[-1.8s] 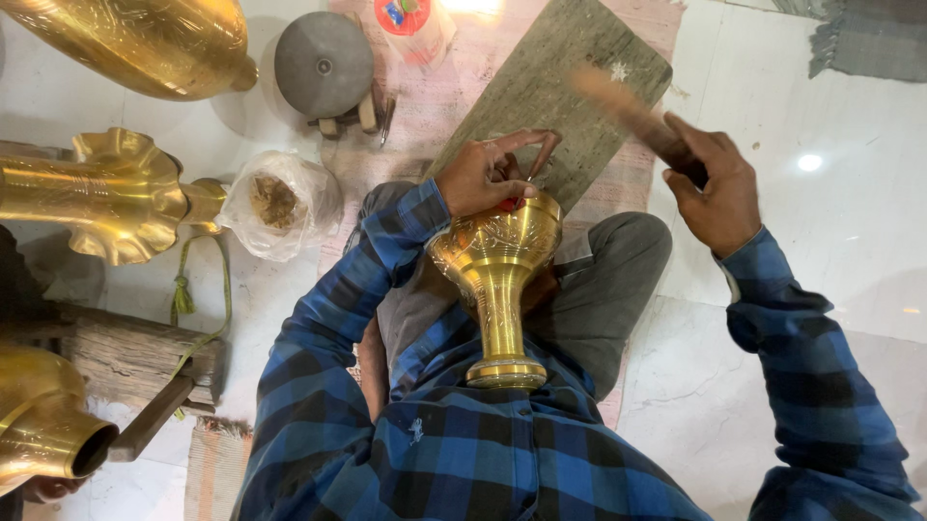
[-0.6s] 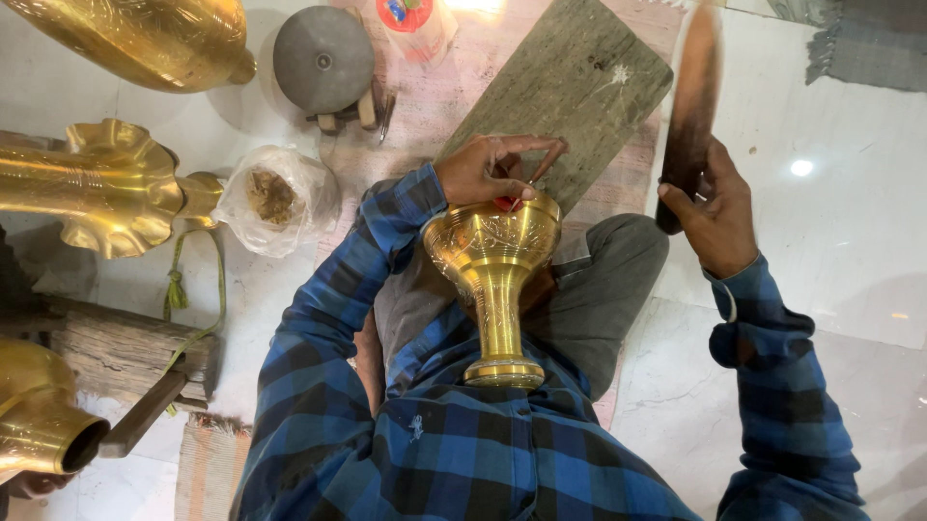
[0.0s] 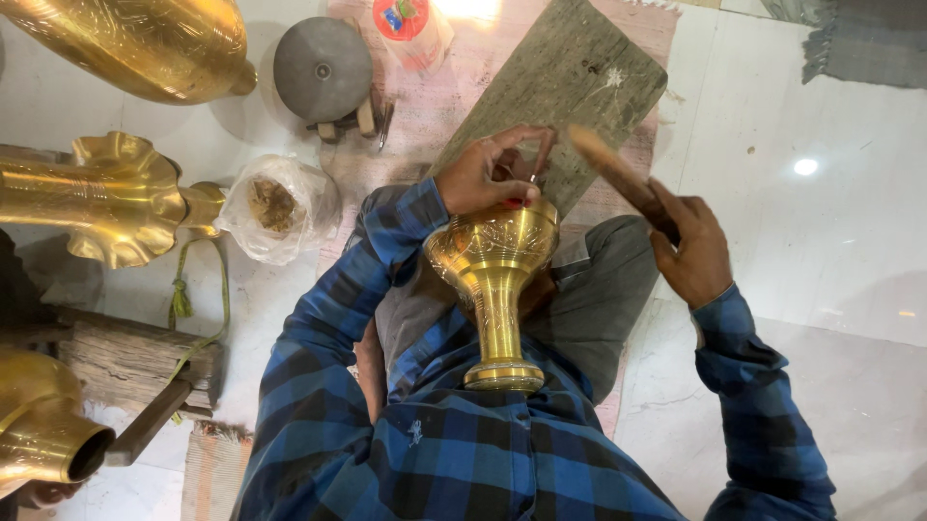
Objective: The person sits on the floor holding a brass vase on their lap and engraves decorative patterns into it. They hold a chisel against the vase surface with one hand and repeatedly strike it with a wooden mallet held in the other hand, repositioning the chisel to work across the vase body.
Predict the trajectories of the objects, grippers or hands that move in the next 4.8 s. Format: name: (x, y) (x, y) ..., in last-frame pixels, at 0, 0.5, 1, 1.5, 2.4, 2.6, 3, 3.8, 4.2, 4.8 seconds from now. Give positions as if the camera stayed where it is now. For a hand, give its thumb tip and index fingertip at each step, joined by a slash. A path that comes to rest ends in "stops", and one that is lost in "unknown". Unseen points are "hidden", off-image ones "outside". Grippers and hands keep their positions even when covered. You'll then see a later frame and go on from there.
wooden stick mallet: (630, 184) (628, 195) (659, 128) (661, 130) (697, 129) (703, 133) (649, 160) (688, 146) (660, 168) (639, 169)
small engraving chisel: (540, 158) (552, 167) (553, 167) (556, 167) (559, 170) (561, 171) stops
left hand: (535, 197)/(549, 132) (540, 203)/(552, 137) (542, 201)/(554, 139) (542, 200)/(559, 137) (545, 202)/(564, 141) (547, 202)/(567, 142) (549, 202)/(576, 142) (543, 205)/(575, 150) (547, 210)/(577, 155) (549, 208)/(581, 147)
right hand: (655, 233)/(651, 180) (669, 228)/(650, 185) (673, 186)/(688, 126) (662, 187)/(684, 136) (658, 198)/(672, 148) (660, 201)/(685, 154) (653, 213)/(671, 162) (653, 203)/(683, 153) (649, 220)/(659, 168) (651, 216)/(663, 163)

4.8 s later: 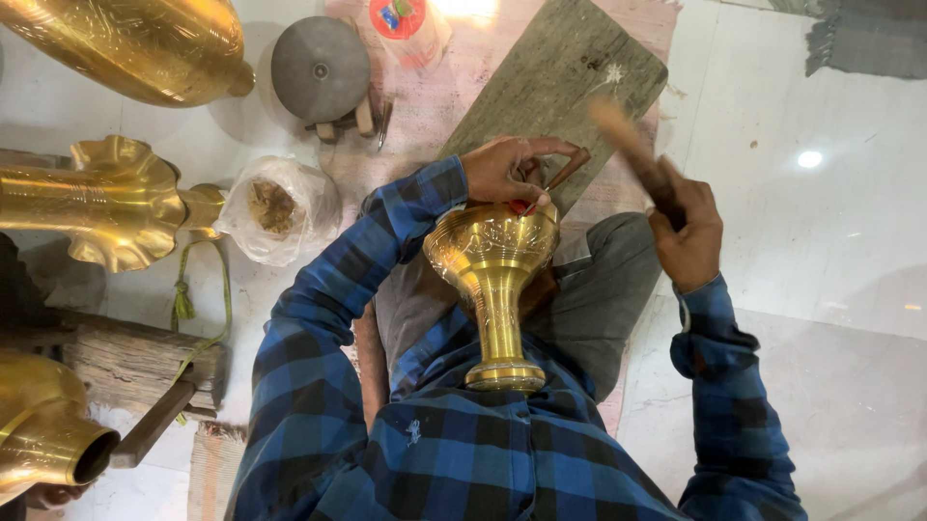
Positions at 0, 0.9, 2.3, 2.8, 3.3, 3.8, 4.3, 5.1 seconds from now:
wooden stick mallet: (640, 165) (710, 141) (610, 213) (640, 178) (671, 148) (695, 140) (691, 152) (643, 183)
left hand: (550, 206)/(581, 144) (538, 201)/(569, 143) (548, 203)/(563, 150) (546, 203)/(562, 140) (550, 204)/(574, 140) (551, 202)/(576, 139) (553, 201)/(581, 138) (557, 203)/(591, 144)
right hand: (653, 212)/(665, 159) (662, 209)/(701, 153) (622, 257)/(635, 212) (672, 222)/(669, 174) (657, 196)/(676, 148) (661, 200)/(697, 148) (657, 210)/(685, 158) (656, 227)/(665, 177)

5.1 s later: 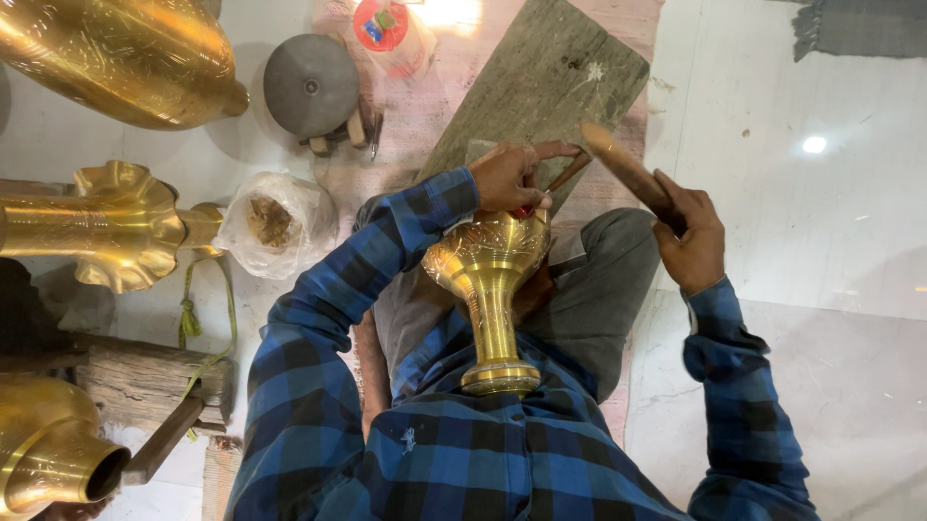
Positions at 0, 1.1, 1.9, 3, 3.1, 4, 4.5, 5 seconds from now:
wooden stick mallet: (636, 178) (680, 170) (641, 188) (627, 177) (668, 157) (593, 238) (589, 229) (617, 169)
small engraving chisel: (565, 175) (569, 181) (568, 185) (560, 175) (558, 173) (486, 162) (483, 192) (481, 203)
left hand: (550, 203)/(581, 143) (545, 208)/(584, 151) (550, 212)/(590, 158) (546, 203)/(571, 145) (545, 203)/(571, 140) (493, 201)/(485, 144) (500, 213)/(483, 176) (498, 217)/(471, 183)
right hand: (652, 222)/(658, 171) (647, 234)/(679, 182) (648, 239)/(666, 187) (673, 225)/(661, 179) (658, 210)/(683, 158) (597, 283)/(611, 236) (608, 280)/(617, 229) (661, 182)/(633, 150)

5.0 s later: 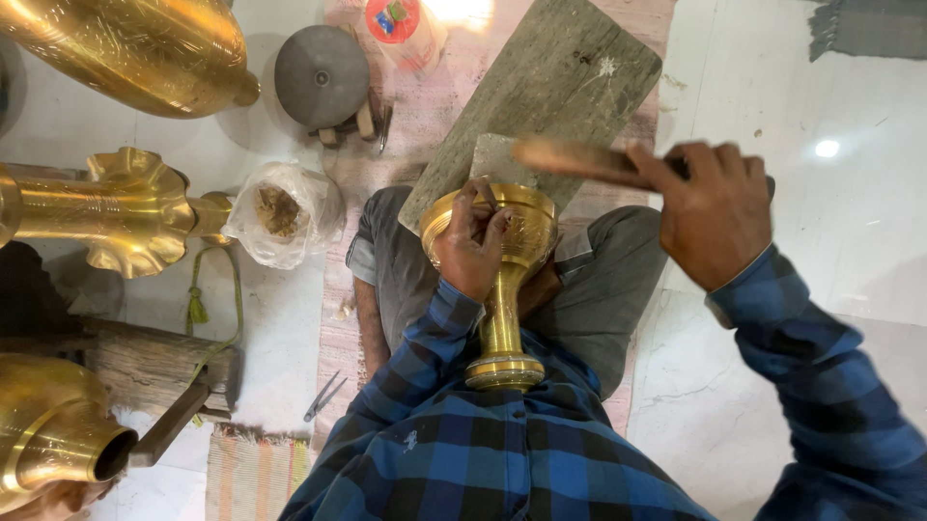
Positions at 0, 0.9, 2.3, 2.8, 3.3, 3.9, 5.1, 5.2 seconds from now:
wooden stick mallet: (626, 166) (602, 125) (640, 77) (586, 225) (583, 266) (571, 241) (598, 212) (595, 216)
small engraving chisel: (488, 198) (490, 193) (501, 189) (433, 178) (403, 267) (460, 293) (511, 192) (513, 190)
left hand: (504, 212)/(479, 177) (504, 213)/(484, 174) (507, 210)/(491, 164) (454, 195)/(417, 149) (421, 268)/(397, 249) (477, 304)/(465, 278) (510, 216)/(512, 171) (511, 214)/(517, 168)
right hand: (670, 180)/(642, 147) (650, 131)/(593, 98) (640, 149)/(660, 74) (614, 271)/(622, 220) (557, 270)/(551, 269) (556, 233)/(541, 227) (624, 258)/(630, 206) (629, 257)/(626, 205)

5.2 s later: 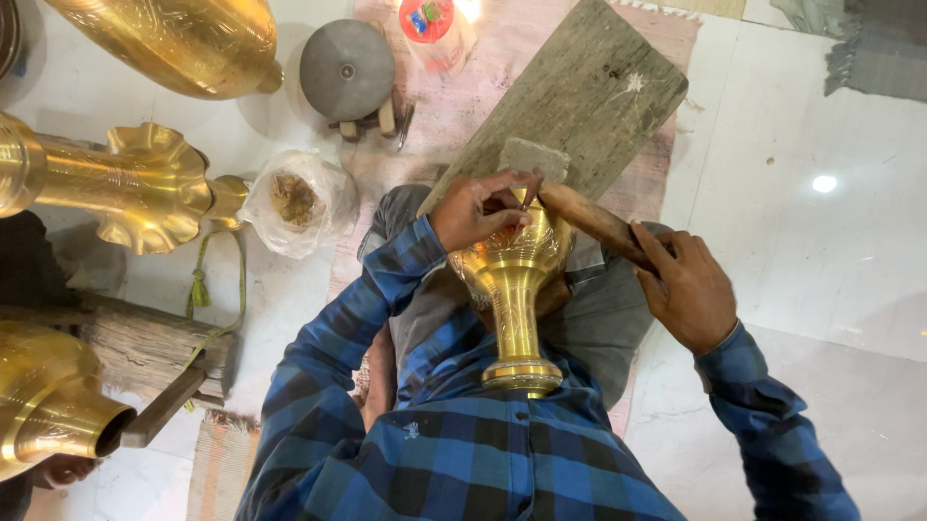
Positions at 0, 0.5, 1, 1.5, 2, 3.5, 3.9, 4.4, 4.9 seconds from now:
wooden stick mallet: (607, 229) (641, 205) (683, 107) (698, 114) (690, 130) (721, 148) (627, 214) (641, 201) (665, 102)
small engraving chisel: (529, 197) (539, 185) (540, 185) (544, 188) (545, 189) (547, 197) (527, 168) (535, 170) (540, 166)
left hand: (525, 220)/(534, 176) (532, 213)/(536, 163) (535, 214)/(542, 165) (540, 216)/(548, 163) (538, 219)/(554, 167) (536, 222)/(560, 172) (526, 200)/(527, 141) (536, 201)/(532, 143) (540, 200)/(539, 137)
right hand: (638, 272)/(639, 220) (673, 231)/(651, 184) (673, 185)/(676, 122) (683, 184)/(701, 130) (674, 196)/(688, 142) (679, 211)/(696, 171) (657, 257)/(654, 205) (669, 225)/(650, 181) (673, 170)/(678, 101)

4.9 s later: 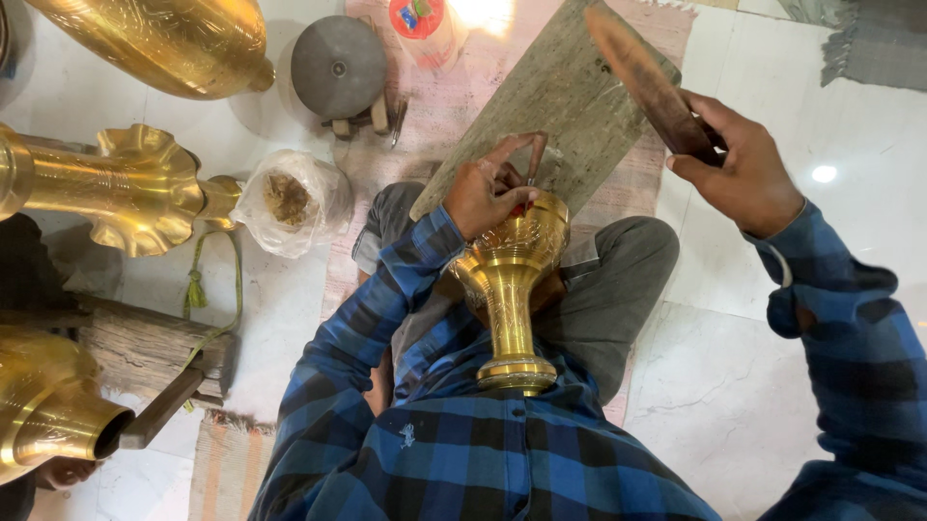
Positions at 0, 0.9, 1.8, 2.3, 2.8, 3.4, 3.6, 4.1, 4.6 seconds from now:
wooden stick mallet: (659, 95) (658, 128) (677, 115) (650, 142) (642, 152) (698, 113) (666, 129) (677, 127) (619, 166)
small engraving chisel: (535, 162) (548, 160) (554, 162) (556, 163) (557, 165) (558, 166) (555, 167) (554, 169) (547, 169)
left hand: (535, 196)/(533, 133) (539, 198)/(549, 132) (544, 198)/(559, 134) (545, 199)/(562, 135) (543, 197)/(565, 136) (543, 201)/(568, 136) (544, 199)/(570, 136) (541, 201)/(570, 141) (537, 195)/(564, 135)
right hand: (667, 165)/(672, 95) (671, 164)/(677, 103) (662, 175)/(671, 116) (666, 178)/(690, 123) (666, 186)/(673, 144) (666, 179)/(688, 124) (662, 184)/(679, 127) (664, 184)/(683, 130) (664, 213)/(659, 161)

